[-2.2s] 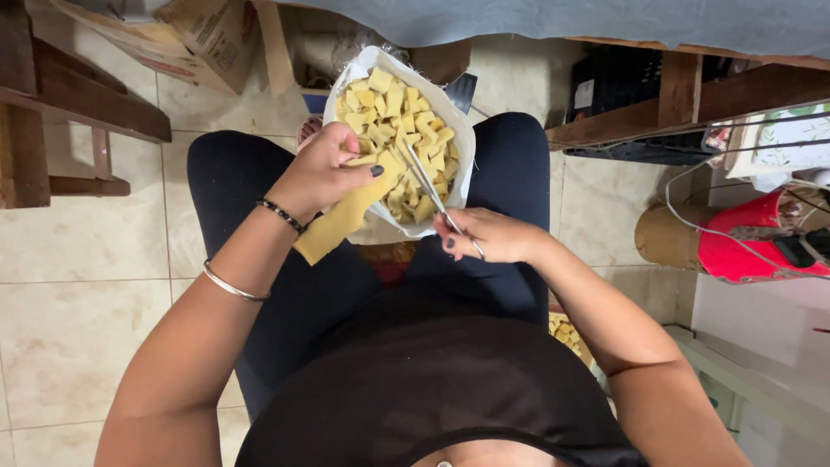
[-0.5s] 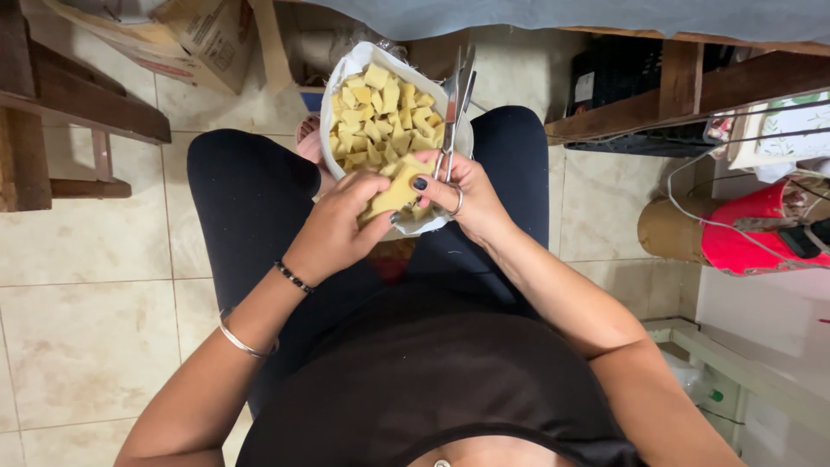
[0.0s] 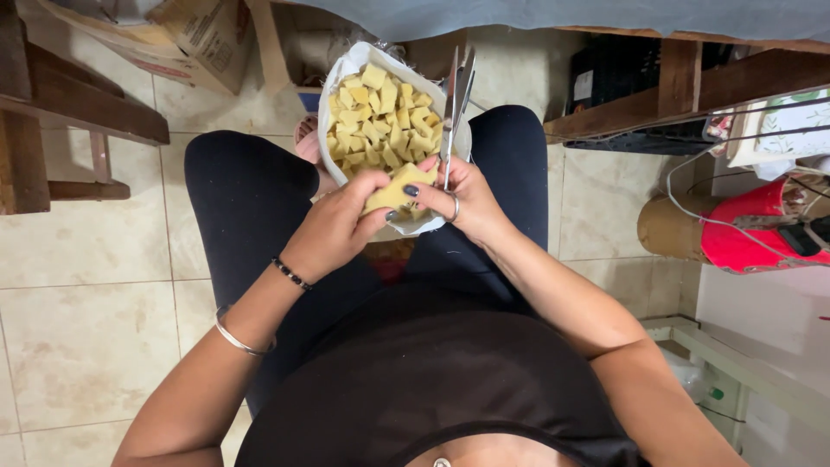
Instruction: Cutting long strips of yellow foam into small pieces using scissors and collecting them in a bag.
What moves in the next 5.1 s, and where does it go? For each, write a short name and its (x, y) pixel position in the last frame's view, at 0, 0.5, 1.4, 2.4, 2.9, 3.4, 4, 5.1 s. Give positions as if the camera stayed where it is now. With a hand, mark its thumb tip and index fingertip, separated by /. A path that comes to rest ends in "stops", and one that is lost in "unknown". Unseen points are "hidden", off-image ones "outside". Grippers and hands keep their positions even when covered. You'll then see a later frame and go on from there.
metal scissors: (453, 123) (451, 203) (429, 208) (422, 208) (428, 202) (421, 197) (422, 197) (430, 192)
yellow foam strip: (396, 191) (360, 201) (363, 193) (370, 212) (363, 182) (379, 184) (383, 182) (363, 167)
left hand: (392, 213)/(386, 177) (362, 183)/(367, 170) (370, 174)/(371, 167) (391, 186)/(390, 183) (363, 187)/(364, 162) (377, 190)/(373, 163) (379, 185)/(384, 162) (361, 173)/(349, 145)
right hand: (409, 191)/(414, 174) (441, 247)/(438, 221) (437, 256)/(438, 245) (429, 257)/(437, 243) (430, 241)/(441, 242) (421, 243)/(434, 241) (422, 241)/(436, 239) (434, 234)/(445, 234)

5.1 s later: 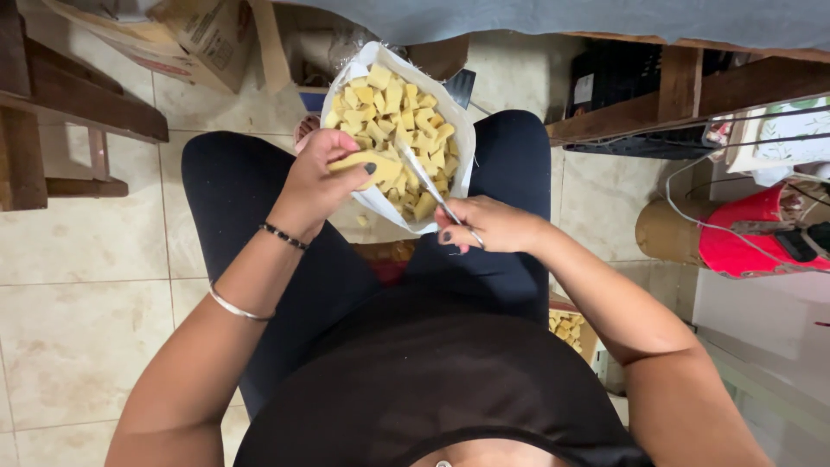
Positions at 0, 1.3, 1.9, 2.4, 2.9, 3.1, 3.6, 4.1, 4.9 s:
metal scissors: (434, 193) (420, 188) (421, 192) (426, 201) (431, 188) (428, 199) (421, 193) (483, 103) (466, 122)
yellow foam strip: (368, 167) (383, 163) (383, 166) (382, 154) (386, 157) (393, 167) (380, 159) hidden hidden
white bag of foam pieces: (397, 137) (397, 137) (397, 137) (397, 137) (397, 137) (397, 137) (397, 137) (397, 140) (375, 151)
left hand: (366, 173)/(354, 145) (390, 168)/(380, 143) (390, 177)/(380, 146) (389, 154)/(374, 137) (382, 163)/(374, 140) (393, 166)/(386, 145) (379, 166)/(357, 144) (416, 187)/(429, 136) (380, 176)/(405, 147)
right hand: (438, 236)/(448, 235) (415, 231)/(430, 234) (422, 237)/(436, 230) (427, 245)/(431, 232) (428, 233)/(439, 232) (429, 247)/(437, 230) (425, 238)/(439, 234) (458, 146)/(481, 135) (440, 136)/(451, 132)

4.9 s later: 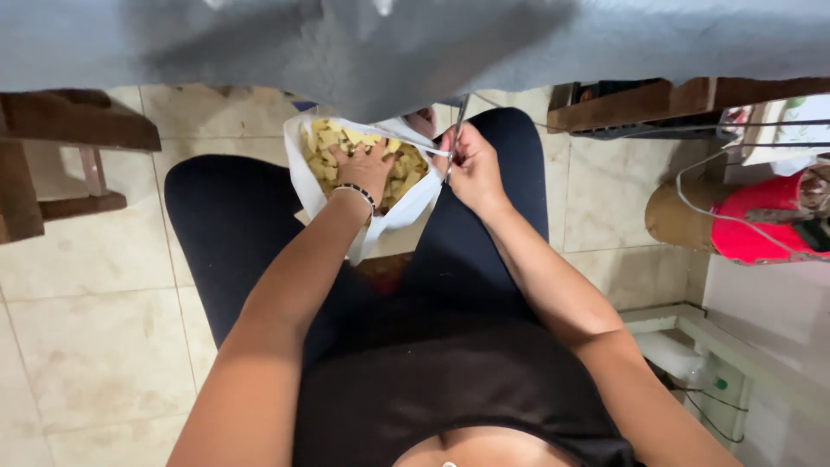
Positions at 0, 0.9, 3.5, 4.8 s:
metal scissors: (456, 136) (454, 167) (463, 192) (417, 244)
long ragged yellow foam strip: hidden hidden outside (340, 265)
white bag of foam pieces: (363, 171) (379, 174) (383, 189) (379, 177)
left hand: (372, 190)/(397, 157) (412, 226)/(417, 217) unknown
right hand: (430, 152)/(441, 148) (439, 205)/(463, 191) (442, 232)/(460, 218) (419, 308)/(406, 261)

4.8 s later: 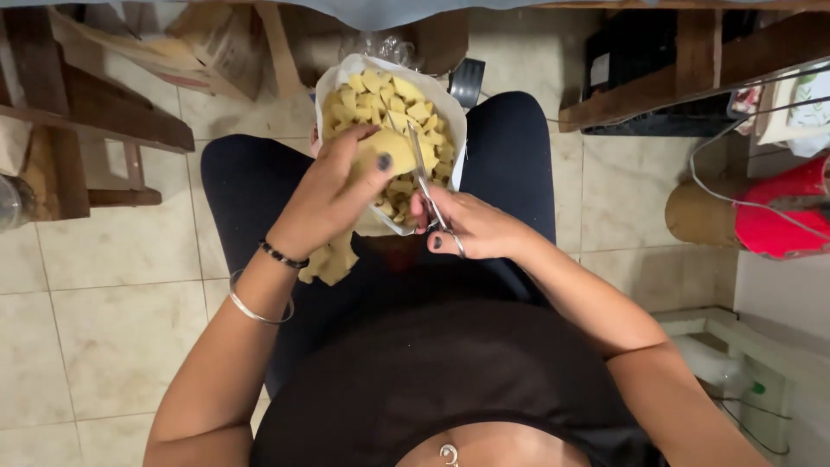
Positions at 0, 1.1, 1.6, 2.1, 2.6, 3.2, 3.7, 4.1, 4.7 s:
long ragged yellow foam strip: (353, 201) (359, 224) (344, 221) (345, 230) (341, 224) (365, 223) (373, 223) (358, 225) (356, 228)
left hand: (394, 166)/(377, 124) (381, 160)/(369, 146) (366, 159)/(364, 143) (379, 176)/(359, 153) (366, 164)/(359, 143) (378, 163)/(370, 147) (393, 171)/(384, 155) (382, 174)/(373, 159) (386, 183)/(367, 153)
right hand: (426, 246)/(416, 213) (409, 230)/(422, 228) (426, 234)/(440, 228) (425, 241)/(445, 225) (439, 223)/(445, 227) (413, 228)/(427, 229) (420, 237)/(429, 229) (415, 239)/(435, 234) (441, 255)/(453, 224)

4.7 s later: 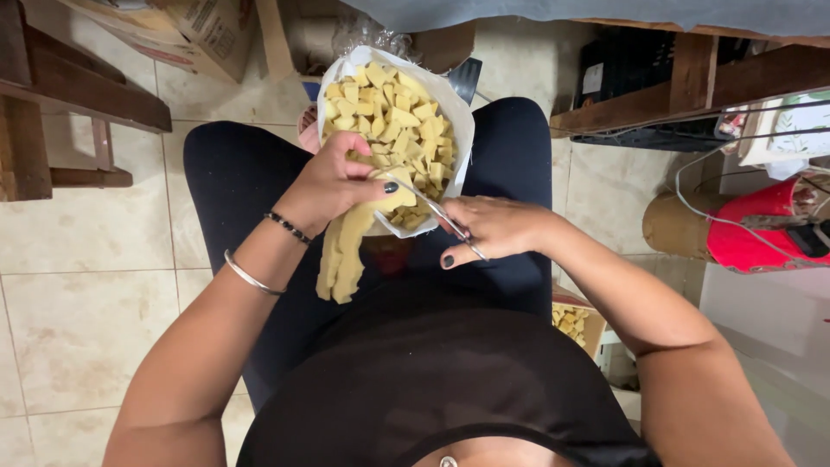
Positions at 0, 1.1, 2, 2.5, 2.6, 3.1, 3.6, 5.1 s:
metal scissors: (433, 206) (442, 210) (424, 203) (423, 196) (431, 193) (418, 199) (436, 204) (466, 125)
long ragged yellow foam strip: (353, 231) (341, 222) (368, 222) (370, 225) (371, 219) (380, 234) (358, 221) (392, 214)
left hand: (388, 186)/(367, 153) (376, 198)/(376, 180) (388, 172)/(386, 169) (391, 182)/(389, 171) (387, 179)/(379, 162) (400, 187)/(390, 172) (374, 183)/(375, 158) (389, 199)/(395, 167)
right hand: (442, 265)/(453, 231) (455, 268)/(460, 230) (428, 251)/(430, 239) (421, 237)/(433, 239) (431, 231)/(438, 238) (415, 239)/(427, 237) (442, 259)/(452, 236) (423, 196)/(425, 180)

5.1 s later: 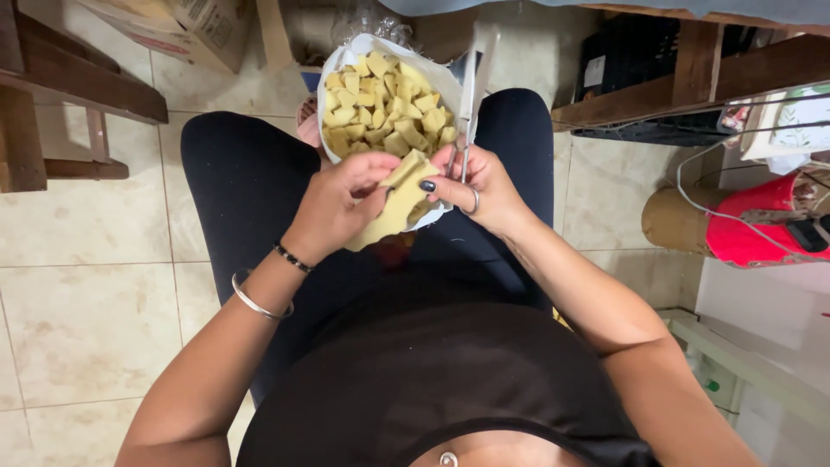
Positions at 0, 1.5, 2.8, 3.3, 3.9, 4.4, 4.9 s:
metal scissors: (468, 114) (398, 160) (416, 181) (432, 178) (422, 183) (418, 184) (421, 191)
long ragged yellow foam strip: (393, 205) (340, 180) (360, 192) (353, 165) (376, 120) (371, 126) (396, 163)
left hand: (390, 190)/(396, 158) (352, 159)/(347, 152) (395, 174)/(383, 176) (364, 143)/(361, 119) (371, 126)/(364, 108) (377, 143)/(361, 124) (386, 158)/(377, 151)
right hand: (425, 187)/(427, 171) (405, 205)/(422, 207) (422, 228)/(438, 217) (438, 232)/(438, 216) (413, 238)/(422, 215) (414, 239)/(437, 229) (417, 249)/(429, 224)

